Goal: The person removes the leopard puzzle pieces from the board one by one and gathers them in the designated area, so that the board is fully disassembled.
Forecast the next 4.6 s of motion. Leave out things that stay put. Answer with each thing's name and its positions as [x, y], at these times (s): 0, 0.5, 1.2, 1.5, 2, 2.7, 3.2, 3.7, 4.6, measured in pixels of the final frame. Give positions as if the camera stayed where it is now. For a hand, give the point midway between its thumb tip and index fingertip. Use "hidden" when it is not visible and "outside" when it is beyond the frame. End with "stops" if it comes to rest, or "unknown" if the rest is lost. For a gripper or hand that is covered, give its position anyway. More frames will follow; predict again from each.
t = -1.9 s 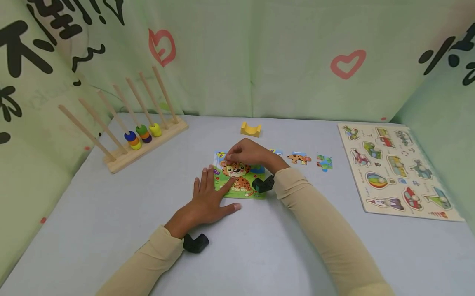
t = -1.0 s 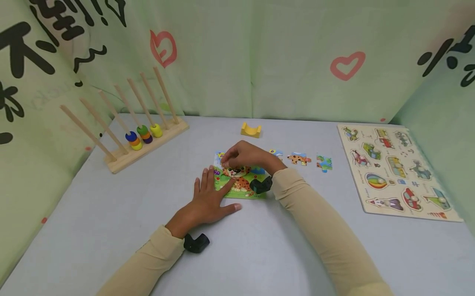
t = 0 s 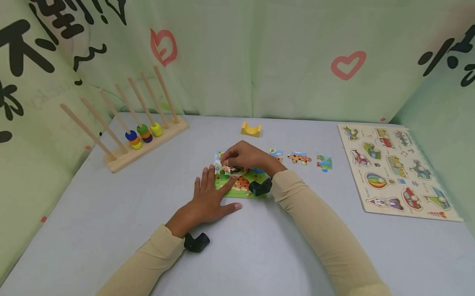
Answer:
jigsaw piece with leopard cheek and flowers: [223, 169] [225, 165] [243, 164] [252, 164] [270, 168] [277, 175] stops
right hand: [230, 162] [233, 158] [251, 156] [260, 156] [274, 161] [282, 169] [285, 169] [287, 162] [262, 157]

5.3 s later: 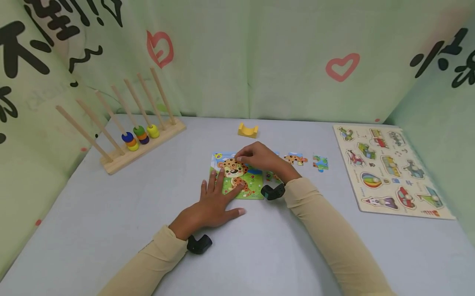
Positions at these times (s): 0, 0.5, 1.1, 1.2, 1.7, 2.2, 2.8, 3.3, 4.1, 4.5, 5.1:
jigsaw piece with leopard muzzle: [236, 173] [236, 173] [235, 172] [235, 172] [236, 172] [238, 171] [249, 166] [265, 165] [291, 175] [296, 179] [296, 180]
right hand: [243, 158] [241, 159] [240, 161] [240, 162] [241, 163] [243, 160] [255, 154] [271, 155] [296, 165] [300, 168] [300, 170]

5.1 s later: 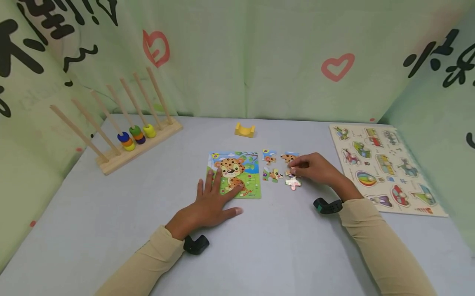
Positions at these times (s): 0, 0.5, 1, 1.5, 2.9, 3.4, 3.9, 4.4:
right hand: [296, 169] [297, 165] [282, 162] [268, 163] [248, 164] stops

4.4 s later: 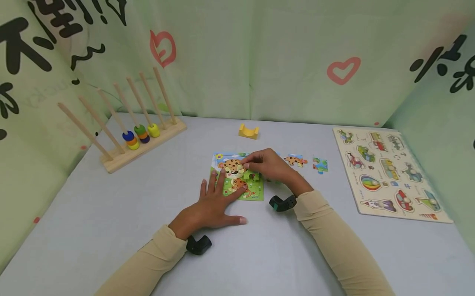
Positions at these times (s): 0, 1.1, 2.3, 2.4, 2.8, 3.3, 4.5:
blue and green jigsaw edge piece: [251, 175] [281, 176] [321, 186] stops
right hand: [249, 164] [280, 165] [316, 176] [316, 177] [316, 178] [317, 171] [281, 160]

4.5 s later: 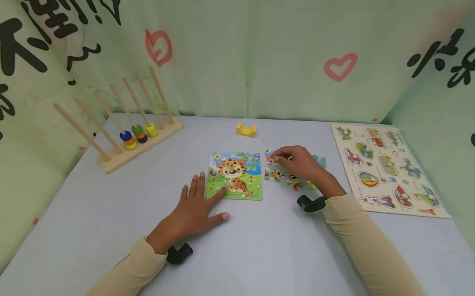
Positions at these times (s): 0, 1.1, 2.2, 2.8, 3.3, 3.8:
green grass jigsaw corner piece: [216, 187] [216, 187] [216, 187] [218, 186] [224, 180] [240, 182]
right hand: [279, 158] [232, 167] [224, 171] [224, 176] [229, 169] [245, 170]

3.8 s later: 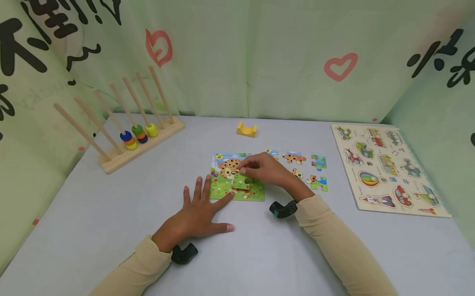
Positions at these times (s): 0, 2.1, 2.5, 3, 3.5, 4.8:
green grass jigsaw corner piece: [241, 182] [274, 199] stops
right hand: [246, 170] [277, 188] [273, 180] [262, 174] [250, 172] [237, 175]

